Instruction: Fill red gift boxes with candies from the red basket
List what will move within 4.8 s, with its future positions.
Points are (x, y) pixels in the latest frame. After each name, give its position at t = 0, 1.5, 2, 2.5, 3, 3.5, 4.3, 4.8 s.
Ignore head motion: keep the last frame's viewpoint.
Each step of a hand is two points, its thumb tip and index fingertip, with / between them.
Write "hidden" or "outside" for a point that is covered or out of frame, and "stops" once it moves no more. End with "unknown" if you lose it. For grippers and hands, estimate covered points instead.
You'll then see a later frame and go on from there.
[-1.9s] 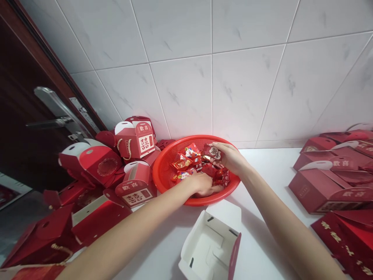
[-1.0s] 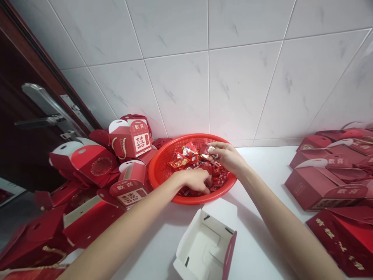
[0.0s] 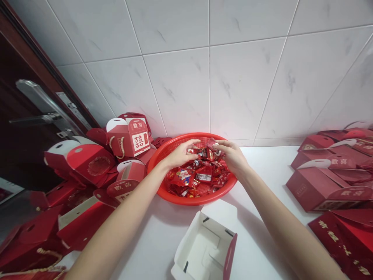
handful of red wrapped candies: (214, 152) (217, 147) (217, 146) (219, 147) (219, 143) (213, 140) (217, 137) (217, 138)
left hand: (199, 156)/(203, 142) (195, 148)/(198, 152) (196, 154)/(198, 155) (206, 154)/(209, 151) (206, 136)/(207, 141) (210, 137)/(211, 135) (202, 167)/(207, 158) (209, 163)/(205, 164)
right hand: (211, 145)/(213, 144) (214, 144)/(217, 142) (215, 143)/(218, 142) (218, 142)/(221, 140) (219, 140)/(221, 139) (215, 140)/(219, 140) (223, 134)/(227, 137) (223, 134)/(227, 137)

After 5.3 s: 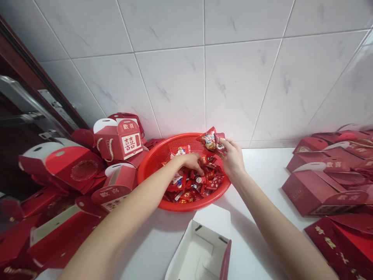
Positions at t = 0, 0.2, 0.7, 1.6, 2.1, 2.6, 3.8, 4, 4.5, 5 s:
left hand: (202, 176)/(202, 171) (199, 172)/(199, 172) (202, 173)/(207, 168) (199, 152)/(202, 143) (197, 147)/(196, 143) (200, 149)/(201, 146) (205, 139)/(207, 138) (207, 139)/(209, 138) (204, 165)/(206, 166) unknown
right hand: (219, 138)/(222, 140) (218, 137)/(221, 140) (218, 138)/(222, 141) (219, 137)/(223, 139) (220, 137)/(224, 139) (218, 138)/(222, 139) (210, 141)/(213, 141) (208, 143)/(214, 141) (215, 140)/(221, 139) (216, 139)/(222, 139)

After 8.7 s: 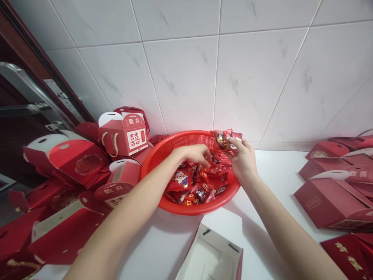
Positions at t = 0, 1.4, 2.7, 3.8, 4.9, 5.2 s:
left hand: (206, 167)/(207, 166) (189, 176)/(189, 177) (190, 198)/(185, 192) (206, 157)/(205, 159) (194, 167)/(200, 165) (197, 161)/(192, 165)

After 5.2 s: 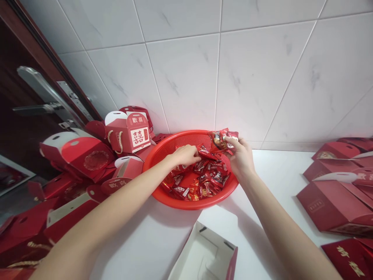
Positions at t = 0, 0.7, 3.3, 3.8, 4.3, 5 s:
dark red gift box with gold rope handles: (205, 250) (205, 250) outside outside outside outside
handful of red wrapped candies: (224, 139) (224, 152) outside hidden hidden hidden
left hand: (198, 159)/(193, 163) (200, 177)/(204, 164) unknown
right hand: (225, 137)/(231, 138) (235, 143)/(234, 137) outside/(193, 276) outside outside outside

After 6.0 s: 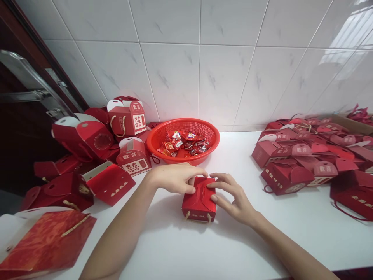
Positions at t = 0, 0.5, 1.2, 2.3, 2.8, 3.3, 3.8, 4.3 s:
dark red gift box with gold rope handles: (199, 201) (199, 200) (213, 190) hidden (292, 181) stops
pinkish-red gift box with double happiness label: (133, 156) (133, 156) (133, 156) (133, 156) (133, 156) (133, 156) (143, 173) (216, 191)
left hand: (195, 193)/(206, 183) (204, 192)/(203, 174) (218, 181)/(210, 181) unknown
right hand: (212, 196)/(208, 188) (212, 194)/(207, 187) (226, 185)/(228, 170) unknown

